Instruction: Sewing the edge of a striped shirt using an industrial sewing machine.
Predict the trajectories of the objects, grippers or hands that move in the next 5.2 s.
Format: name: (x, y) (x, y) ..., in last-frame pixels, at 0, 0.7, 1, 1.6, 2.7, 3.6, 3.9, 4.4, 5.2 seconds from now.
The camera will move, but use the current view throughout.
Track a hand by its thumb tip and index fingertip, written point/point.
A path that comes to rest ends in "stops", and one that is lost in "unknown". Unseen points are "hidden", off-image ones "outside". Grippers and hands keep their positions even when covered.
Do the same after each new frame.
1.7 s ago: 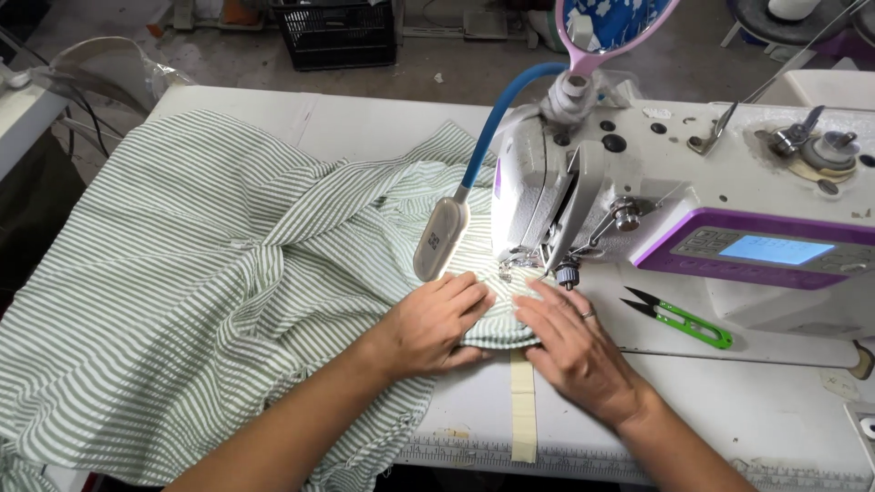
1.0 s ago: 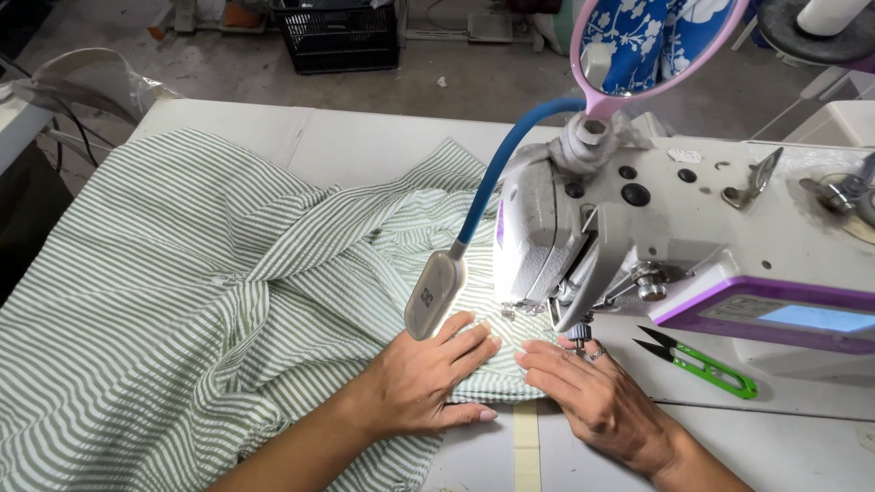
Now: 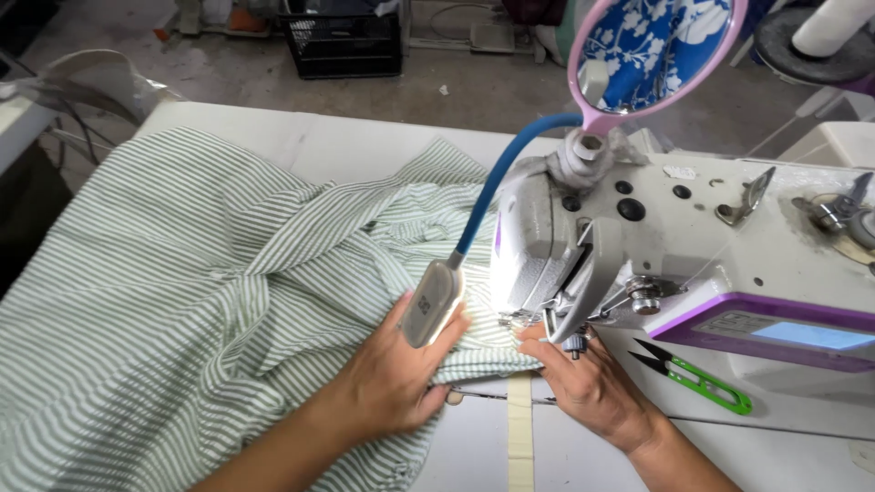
green and white striped shirt: (243, 312) (265, 294) (255, 303) (248, 365) (268, 339) (270, 314) (268, 312) stops
left hand: (447, 394)/(465, 320) (262, 289)/(249, 248) (412, 391)/(403, 327) (499, 436)/(515, 420) (488, 440)/(494, 400) (480, 406)/(488, 354) (477, 393)/(485, 340) (464, 375)/(483, 311) (462, 370)/(482, 302)
right hand: (548, 349)/(525, 347) (520, 428)/(500, 411) (547, 429)/(530, 414) (576, 415)/(563, 400) (575, 483)/(532, 456) (575, 426)/(526, 412) (564, 406)/(525, 403) (572, 389)/(522, 384) (567, 383)/(520, 377)

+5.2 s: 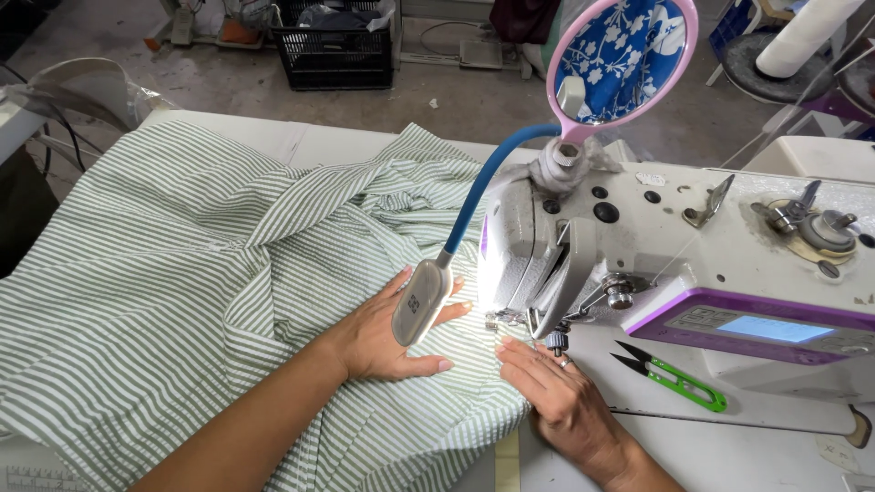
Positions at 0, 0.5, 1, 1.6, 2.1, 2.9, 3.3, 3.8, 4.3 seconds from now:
green and white striped shirt: (260, 301) (257, 300) (257, 302) (261, 296) (238, 331) (256, 348) (260, 328) (254, 318) (257, 307)
left hand: (445, 365)/(466, 301) (448, 372)/(474, 351) (458, 391)/(480, 353) (454, 364)/(460, 347) (387, 426)/(399, 403) outside (474, 446)/(482, 396) (472, 430)/(472, 373) (473, 407)/(472, 348)
right hand: (545, 376)/(501, 371) (541, 419)/(490, 391) (563, 406)/(506, 389) (564, 385)/(510, 367) (541, 373)/(521, 346) (525, 476)/(499, 453) (526, 466)/(504, 448) (524, 454)/(499, 429) (532, 424)/(501, 406)

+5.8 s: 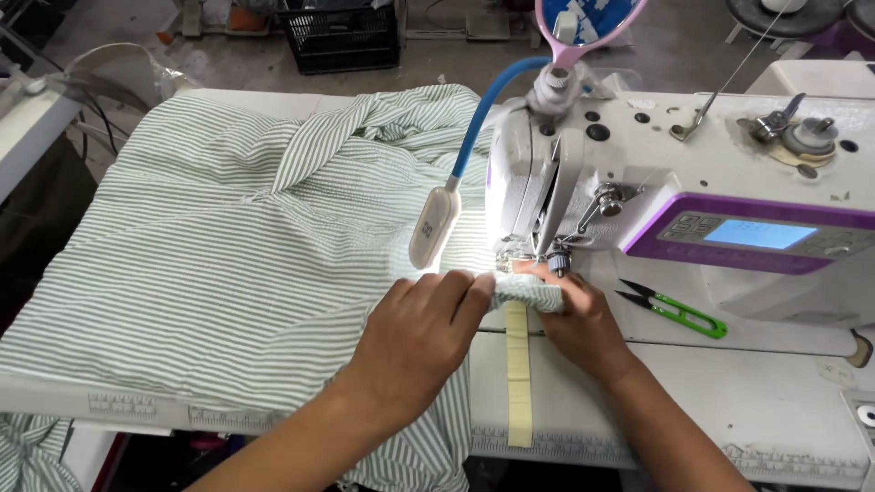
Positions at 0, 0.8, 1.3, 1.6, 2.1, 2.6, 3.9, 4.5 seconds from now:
green and white striped shirt: (284, 257) (289, 258) (290, 246) (289, 242) (291, 236) (286, 240) (280, 238) (278, 228)
left hand: (467, 300)/(486, 279) (486, 351)/(487, 322) (483, 348)/(492, 319) (484, 338)/(491, 306) (480, 320)/(491, 290) (475, 315)/(476, 279) (490, 383)/(479, 295) (489, 357)/(476, 281)
right hand: (535, 302)/(523, 270) (542, 344)/(512, 336) (536, 335)/(514, 327) (532, 318)/(507, 308) (533, 307)/(508, 301) (532, 297)/(515, 283) (555, 354)/(509, 330) (555, 328)/(507, 312)

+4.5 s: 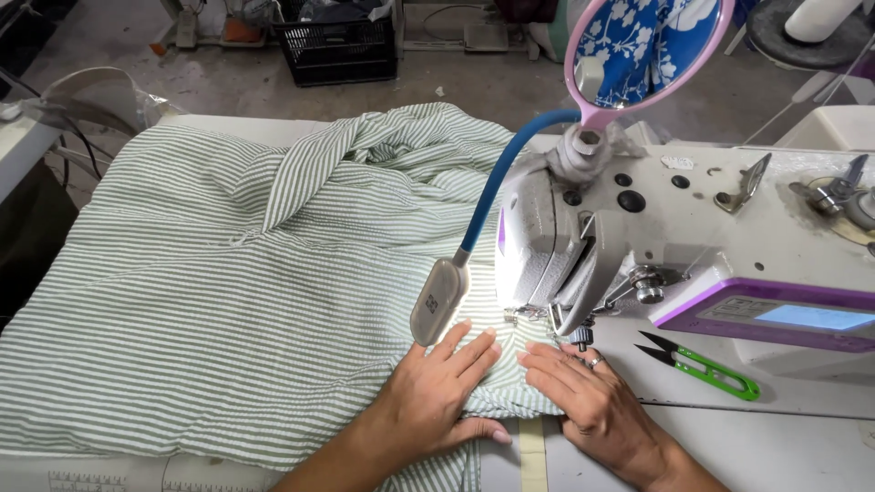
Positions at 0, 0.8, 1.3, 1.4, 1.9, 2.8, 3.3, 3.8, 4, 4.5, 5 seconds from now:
green and white striped shirt: (273, 284) (276, 271) (277, 286) (278, 288) (276, 284) (279, 265) (278, 265) (278, 269) (281, 265) (284, 260) (282, 254)
left hand: (512, 443)/(495, 348) (505, 406)/(493, 317) (493, 414)/(486, 433) (527, 464)/(498, 452) (478, 407)/(485, 370) (457, 369)/(477, 327) (450, 433)/(484, 370) (519, 462)/(512, 371) (513, 453)/(498, 378) (507, 419)/(496, 351) (487, 384)/(478, 331)
right hand: (583, 399)/(528, 380) (584, 369)/(527, 353) (569, 394)/(522, 364) (545, 413)/(512, 388) (572, 415)/(539, 406) (557, 380)/(530, 378) (549, 393)/(521, 379) (550, 407)/(531, 393) (559, 403)/(528, 393) (561, 382)/(519, 362) (560, 358)/(522, 345)

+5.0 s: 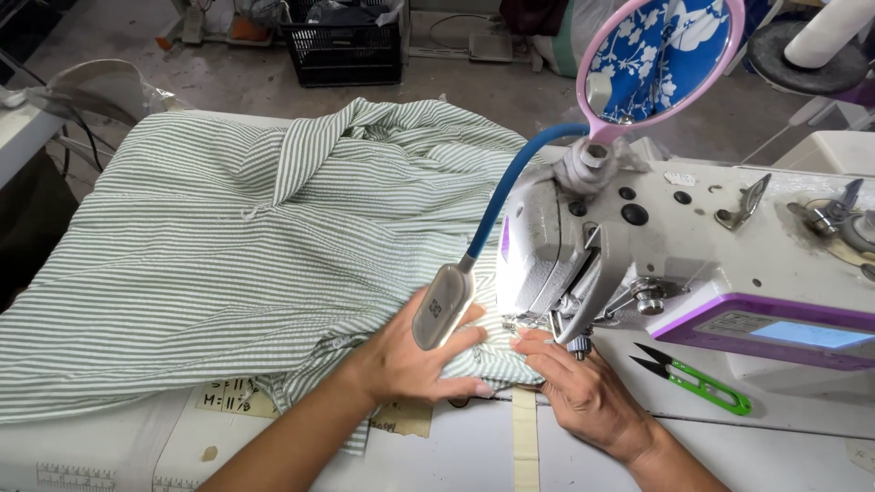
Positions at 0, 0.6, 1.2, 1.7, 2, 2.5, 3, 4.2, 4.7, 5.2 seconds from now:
green and white striped shirt: (280, 257) (275, 296) (282, 282) (285, 273) (282, 271) (279, 295) (281, 296) (285, 274) stops
left hand: (483, 392)/(475, 340) (528, 481)/(520, 392) (490, 438)/(489, 371) (483, 416)/(487, 350) (479, 412)/(484, 342) (512, 473)/(488, 469) (481, 398)/(504, 386) (508, 461)/(503, 375) (505, 450)/(505, 361) (501, 444)/(501, 358)
right hand: (555, 368)/(519, 354) (570, 424)/(531, 405) (547, 414)/(528, 403) (550, 400)/(517, 371) (548, 386)/(518, 360) (559, 412)/(514, 391) (559, 417)/(521, 382) (579, 431)/(535, 408) (585, 411)/(535, 396) (583, 396)/(536, 387)

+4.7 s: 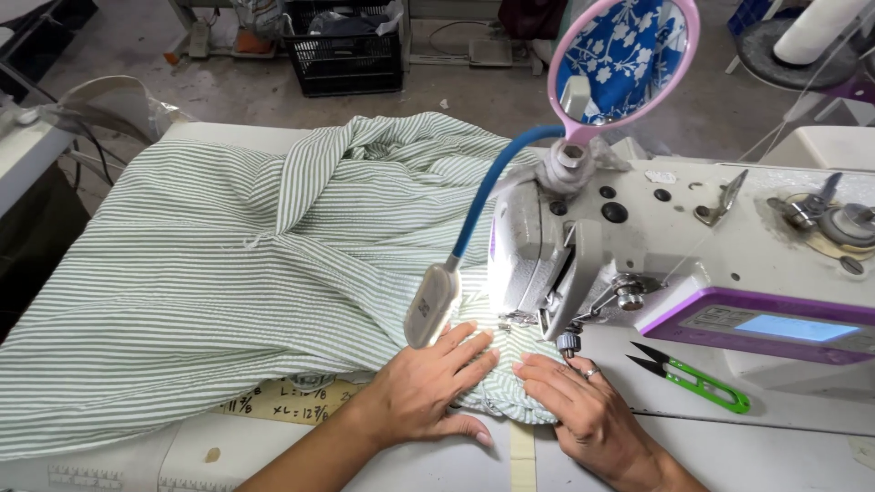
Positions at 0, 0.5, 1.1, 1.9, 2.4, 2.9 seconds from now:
left hand: (494, 441)/(494, 356) (491, 436)/(491, 353) (483, 413)/(484, 338) (477, 390)/(470, 392) (455, 356)/(472, 350) (456, 357)/(471, 361)
right hand: (575, 404)/(526, 390) (573, 390)/(527, 382) (573, 382)/(519, 366) (548, 387)/(508, 348) (558, 399)/(513, 381) (562, 396)/(515, 381)

